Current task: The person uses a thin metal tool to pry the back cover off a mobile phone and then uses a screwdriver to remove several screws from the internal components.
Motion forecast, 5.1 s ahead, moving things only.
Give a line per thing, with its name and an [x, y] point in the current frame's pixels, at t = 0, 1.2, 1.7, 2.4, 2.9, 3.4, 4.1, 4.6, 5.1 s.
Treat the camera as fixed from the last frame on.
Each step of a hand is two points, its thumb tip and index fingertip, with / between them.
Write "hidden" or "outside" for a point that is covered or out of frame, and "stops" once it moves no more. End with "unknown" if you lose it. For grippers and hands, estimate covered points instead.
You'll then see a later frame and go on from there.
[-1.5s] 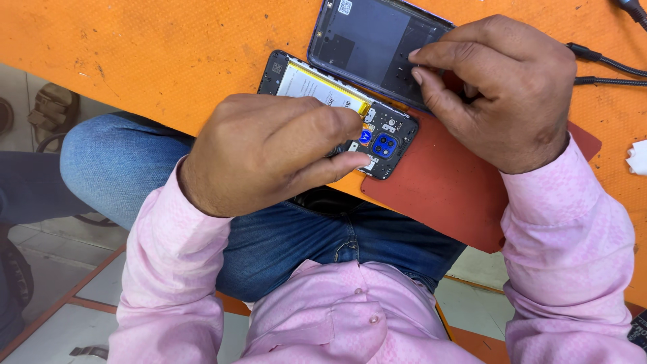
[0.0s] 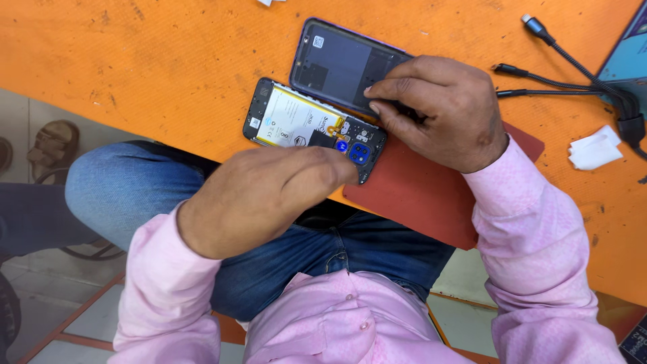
left hand: [324, 190]/[344, 165] [327, 180]/[348, 161] [327, 182]/[347, 161] [339, 178]/[338, 144] [364, 133]/[336, 99] [382, 195]/[382, 159] [388, 211]/[402, 197] [381, 219]/[401, 203] [377, 221]/[400, 202]
right hand: [372, 104]/[374, 93] [368, 129]/[370, 107] [372, 128]/[372, 107] [369, 130]/[370, 108] [366, 130]/[370, 115] [387, 97]/[387, 88] [375, 154]/[374, 125] [376, 157]/[373, 129] [378, 146]/[373, 128]

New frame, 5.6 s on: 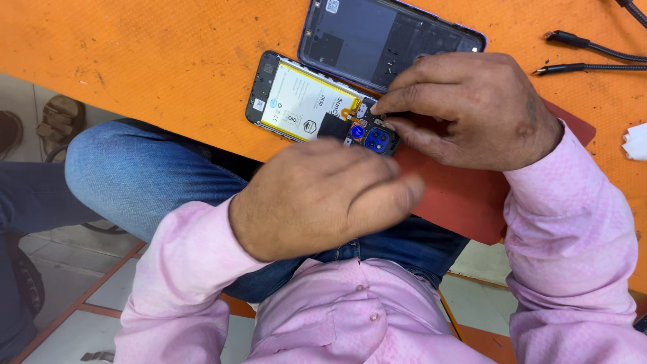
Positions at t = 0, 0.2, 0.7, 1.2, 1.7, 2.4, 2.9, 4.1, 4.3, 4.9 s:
dark metal precision screwdriver: hidden hidden hidden [327, 128] [290, 80] [296, 89] [296, 105] [281, 99] [284, 96] [314, 114]
left hand: [390, 204]/[415, 186] [387, 222]/[423, 208] [383, 214]/[412, 192] [367, 135]/[342, 88] [327, 108]/[323, 93] [327, 123]/[321, 111] [325, 116]/[318, 105] [310, 90]/[310, 82] [308, 92]/[309, 83] [329, 159]/[323, 144]
right hand: [389, 126]/[384, 108] [388, 127]/[382, 109] [385, 126]/[379, 108] [384, 147]/[379, 107] [364, 183]/[375, 95] [363, 173]/[365, 108] [337, 172]/[339, 154] [333, 157]/[333, 146] [334, 156]/[332, 143] [362, 180]/[373, 121]

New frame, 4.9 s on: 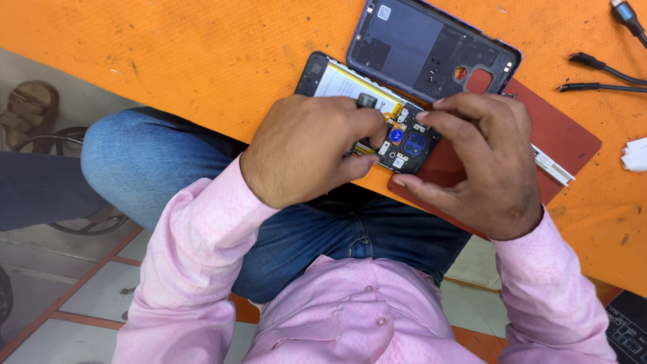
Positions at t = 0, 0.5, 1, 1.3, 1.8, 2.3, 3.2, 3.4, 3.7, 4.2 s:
dark metal precision screwdriver: [362, 111] [359, 113] [357, 114] [357, 112] [373, 93] [386, 104] [362, 110] [356, 114] [348, 119] [323, 111]
black motherboard cover with blue camera lens: [410, 142] [410, 142] [410, 142] [410, 142] [410, 142] [410, 142] [417, 140] [412, 134] [396, 126] [393, 112]
left hand: [371, 157]/[368, 141] [373, 164]/[367, 139] [372, 166]/[369, 139] [374, 163]/[370, 136] [385, 134]/[396, 109] [393, 142]/[400, 120] [408, 155]/[390, 121] [409, 166]/[386, 122] [405, 178]/[378, 125] [368, 124]/[352, 118]
right hand: [399, 179]/[424, 121] [403, 174]/[431, 102] [401, 171]/[428, 100] [405, 174]/[435, 100] [404, 178]/[435, 97] [402, 182]/[434, 92] [407, 177]/[440, 93] [401, 169]/[448, 88] [374, 158]/[441, 75] [448, 151]/[547, 71]

